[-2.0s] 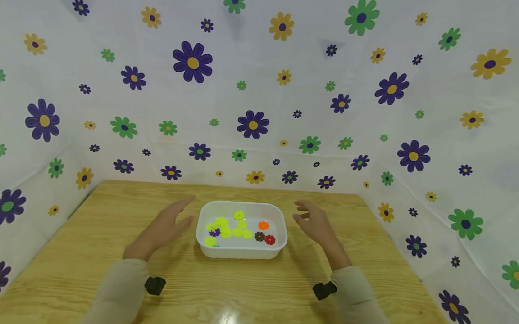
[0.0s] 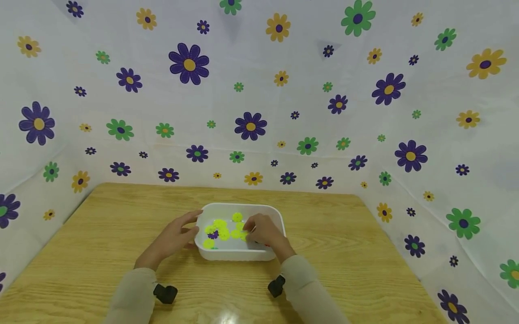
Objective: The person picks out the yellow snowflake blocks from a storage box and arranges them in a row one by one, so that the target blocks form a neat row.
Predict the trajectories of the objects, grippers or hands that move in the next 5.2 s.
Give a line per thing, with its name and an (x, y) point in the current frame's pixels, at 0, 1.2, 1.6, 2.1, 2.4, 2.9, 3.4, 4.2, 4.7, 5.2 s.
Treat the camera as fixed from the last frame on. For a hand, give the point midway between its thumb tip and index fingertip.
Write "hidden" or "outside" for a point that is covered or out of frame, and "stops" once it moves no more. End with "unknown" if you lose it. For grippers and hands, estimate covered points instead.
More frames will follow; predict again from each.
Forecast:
yellow snowflake block: (245, 236) (254, 230) (268, 225) (285, 226) (292, 225) (289, 234) (287, 238) stops
right hand: (248, 232) (256, 224) (271, 220) (288, 220) (294, 220) (292, 228) stops

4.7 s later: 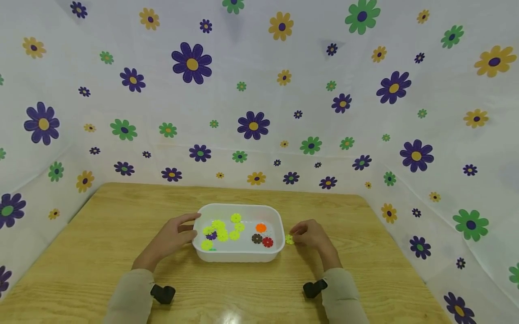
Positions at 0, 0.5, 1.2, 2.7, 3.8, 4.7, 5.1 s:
yellow snowflake block: (207, 245) (207, 245) (207, 245) (207, 245) (206, 244) (228, 230) (245, 224)
right hand: (293, 234) (294, 231) (284, 213) (213, 239) (210, 243) (231, 225) (248, 218)

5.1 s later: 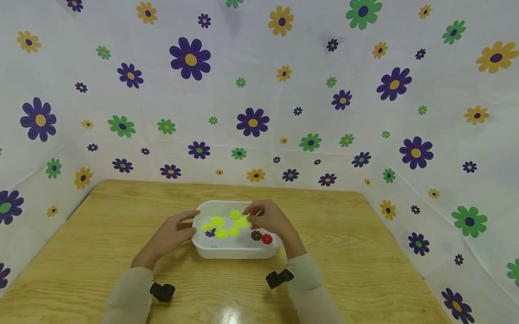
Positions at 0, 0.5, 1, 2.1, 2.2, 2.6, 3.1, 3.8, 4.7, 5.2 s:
yellow snowflake block: (244, 221) (266, 220) (282, 223) (298, 232) (298, 233) (299, 235) stops
right hand: (248, 216) (268, 214) (284, 217) (300, 226) (300, 227) (301, 230) (301, 231) (298, 219) (256, 219) (236, 227)

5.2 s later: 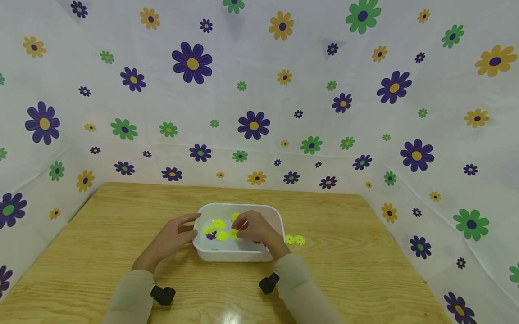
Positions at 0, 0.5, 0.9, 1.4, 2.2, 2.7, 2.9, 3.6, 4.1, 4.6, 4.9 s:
yellow snowflake block: (234, 235) (232, 235) (233, 235) (234, 235) (255, 224) (278, 223) (285, 224) (295, 226) (301, 228) (305, 231) (308, 234)
right hand: (237, 229) (236, 233) (236, 234) (236, 232) (256, 220) (279, 219) (286, 219) (296, 221) (301, 223) (305, 225) (309, 229)

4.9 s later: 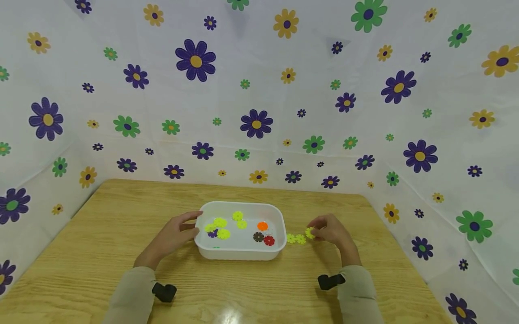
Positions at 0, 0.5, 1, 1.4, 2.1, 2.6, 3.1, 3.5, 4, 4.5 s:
right hand: (310, 228) (313, 232) (312, 233) (312, 234) (313, 230) (292, 218) (251, 222) (231, 228) stops

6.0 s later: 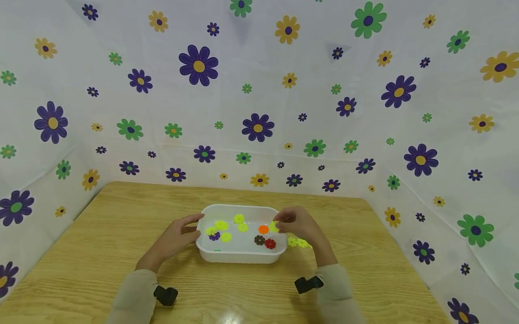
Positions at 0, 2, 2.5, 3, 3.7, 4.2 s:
yellow snowflake block: (274, 227) (322, 241) stops
right hand: (276, 221) (323, 235) stops

